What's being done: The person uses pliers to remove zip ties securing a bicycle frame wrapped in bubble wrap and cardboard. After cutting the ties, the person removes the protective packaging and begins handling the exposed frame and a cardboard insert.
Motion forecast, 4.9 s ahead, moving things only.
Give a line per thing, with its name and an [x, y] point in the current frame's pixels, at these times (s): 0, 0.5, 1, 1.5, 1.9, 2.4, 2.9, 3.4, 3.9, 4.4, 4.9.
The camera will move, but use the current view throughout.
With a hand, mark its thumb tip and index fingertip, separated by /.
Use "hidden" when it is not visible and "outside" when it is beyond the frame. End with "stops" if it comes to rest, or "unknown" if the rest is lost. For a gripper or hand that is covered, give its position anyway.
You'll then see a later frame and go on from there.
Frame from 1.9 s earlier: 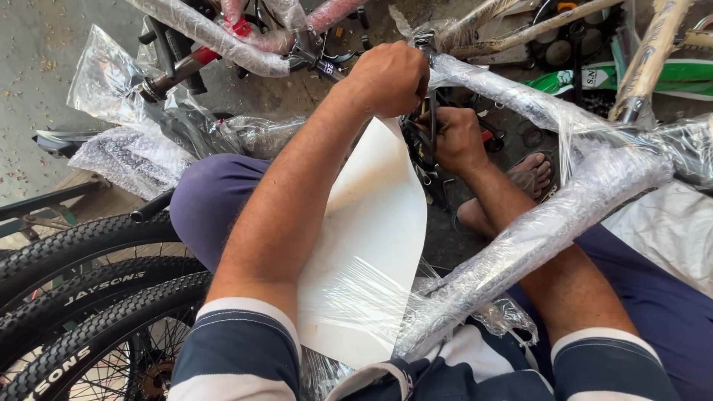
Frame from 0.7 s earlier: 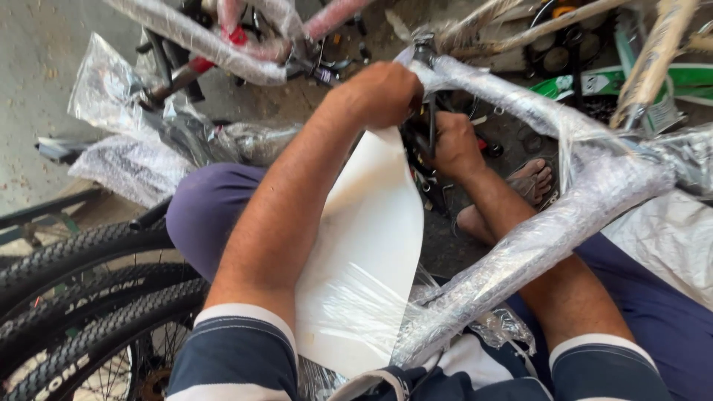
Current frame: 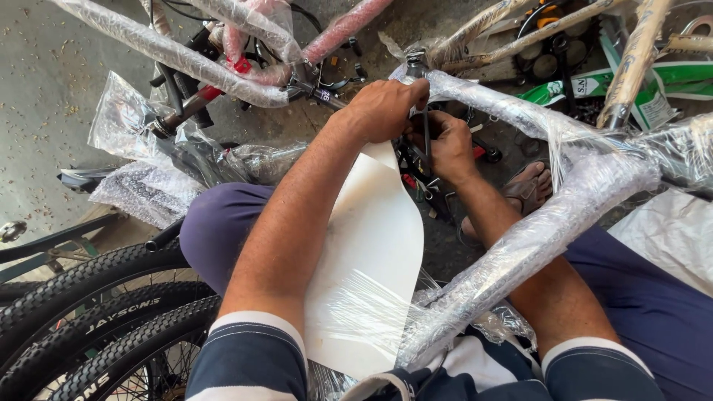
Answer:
bubble-wrapped grey bicycle frame with white cardboard: [557, 216] [540, 212] [542, 207] [545, 205] [539, 210] [547, 212] [538, 220] [532, 209] stops
left hand: [406, 118]/[414, 104] [390, 122]/[384, 123] [397, 112]/[386, 114] [400, 124]/[388, 116] [394, 110]/[384, 102] [408, 112]/[402, 106] [407, 129]/[399, 118] [392, 146]/[391, 133] [376, 131]/[376, 132] [390, 115]/[378, 120] [396, 112]/[393, 110]
right hand: [410, 135]/[411, 124] [398, 140]/[400, 133] [398, 138]/[401, 134] [391, 134]/[403, 137] [396, 136]/[397, 127] [399, 140]/[403, 137] [400, 143]/[403, 138] [391, 142]/[405, 147] [395, 144]/[395, 140] [391, 140]/[403, 143] [394, 141]/[402, 142]

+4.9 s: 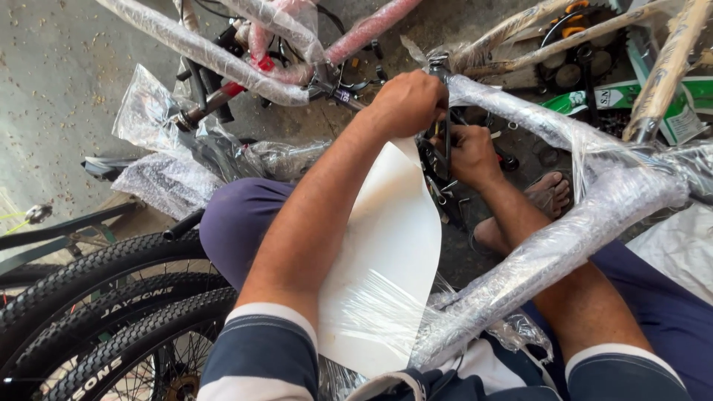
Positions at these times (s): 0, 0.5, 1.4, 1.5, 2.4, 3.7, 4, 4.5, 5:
left hand: [438, 109]/[434, 107] [425, 135]/[427, 129] [426, 128]/[432, 131] [427, 128]/[429, 131] [425, 124]/[422, 132] [425, 138]/[428, 129] [430, 135]/[429, 127] [429, 119]/[424, 120] [434, 98]/[438, 103]

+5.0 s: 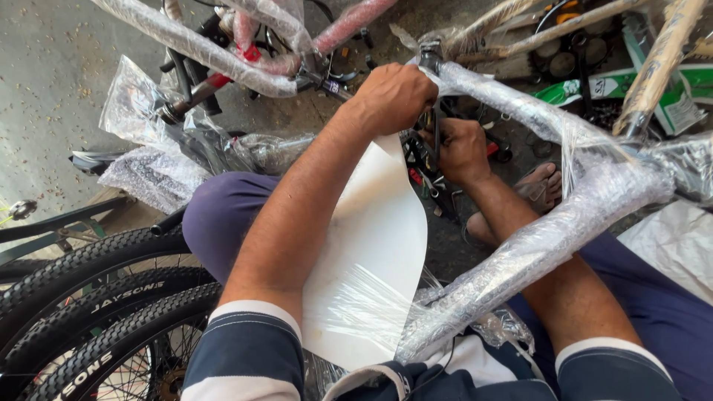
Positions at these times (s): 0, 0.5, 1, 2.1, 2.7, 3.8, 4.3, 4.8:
bubble-wrapped grey bicycle frame with white cardboard: [568, 216] [564, 120] [567, 212] [562, 218] [559, 220] [556, 216] [555, 219] [550, 219]
left hand: [421, 98]/[425, 103] [426, 91]/[429, 86] [418, 105]/[414, 94] [408, 133]/[414, 126] [413, 131]/[419, 126] [410, 132]/[417, 120] [424, 108]/[423, 100] [417, 130]/[416, 109]
right hand: [422, 132]/[433, 137] [432, 118]/[437, 116] [430, 125]/[431, 118] [417, 136]/[421, 132] [418, 138]/[416, 137] [431, 129]/[427, 136] [420, 126]/[421, 124] [449, 134]/[449, 132]

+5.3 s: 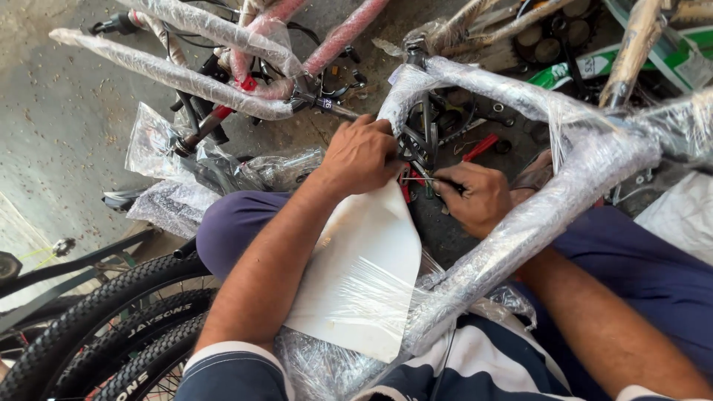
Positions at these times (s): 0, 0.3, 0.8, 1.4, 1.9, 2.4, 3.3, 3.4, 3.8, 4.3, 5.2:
small dark-handled metal tool: [437, 180] [415, 167] [410, 167] [407, 167] [403, 157] [407, 167] [402, 162] [401, 161] [407, 153] stops
left hand: [395, 164]/[388, 158] [386, 173]/[391, 156] [397, 162]/[399, 154] [397, 163]/[398, 156] [401, 133]/[393, 131] [398, 165]/[395, 156] [381, 171]/[379, 173] [384, 164]/[380, 163] [401, 128]/[396, 120] [399, 155]/[398, 147] [401, 140]/[397, 132]
right hand: [438, 181]/[437, 173] [413, 170]/[416, 161] [403, 167]/[410, 158] [401, 165]/[404, 158] [397, 163]/[402, 158] [398, 164]/[401, 156] [401, 160]/[397, 151] [399, 160]/[399, 149] stops

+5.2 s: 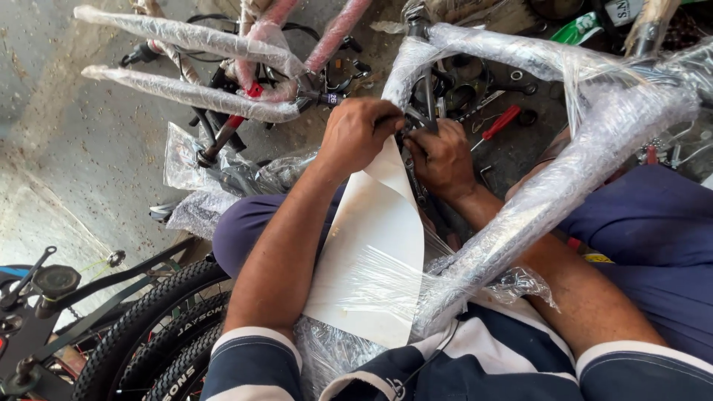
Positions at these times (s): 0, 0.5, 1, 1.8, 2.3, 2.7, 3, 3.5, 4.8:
left hand: [402, 125]/[398, 117] [401, 164]/[398, 151] [400, 111]/[396, 106] [400, 148]/[391, 147] [401, 115]/[398, 111] [400, 161]/[398, 154] [397, 122]/[390, 124] [402, 128]/[399, 124] [402, 156]/[399, 152]

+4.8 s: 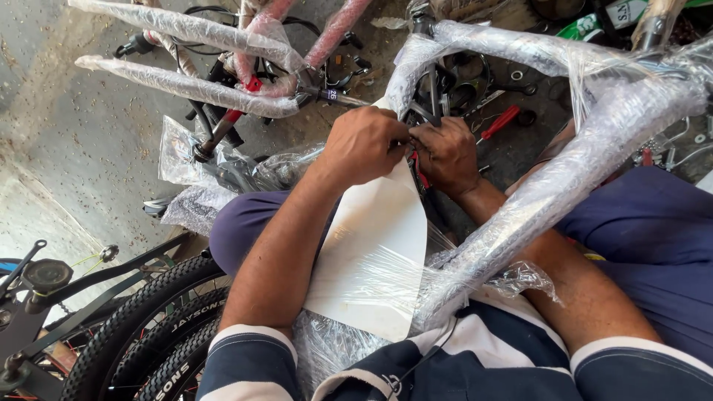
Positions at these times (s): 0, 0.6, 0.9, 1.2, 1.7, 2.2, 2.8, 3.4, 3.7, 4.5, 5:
left hand: [403, 149]/[400, 145] [382, 149]/[383, 156] [391, 118]/[395, 117] [406, 105]/[405, 99] [399, 145]/[403, 138] [388, 142]/[382, 146] [405, 103]/[398, 105] [398, 146]/[395, 141] [395, 126]/[390, 129] [393, 152]/[391, 147] [406, 99]/[404, 95]

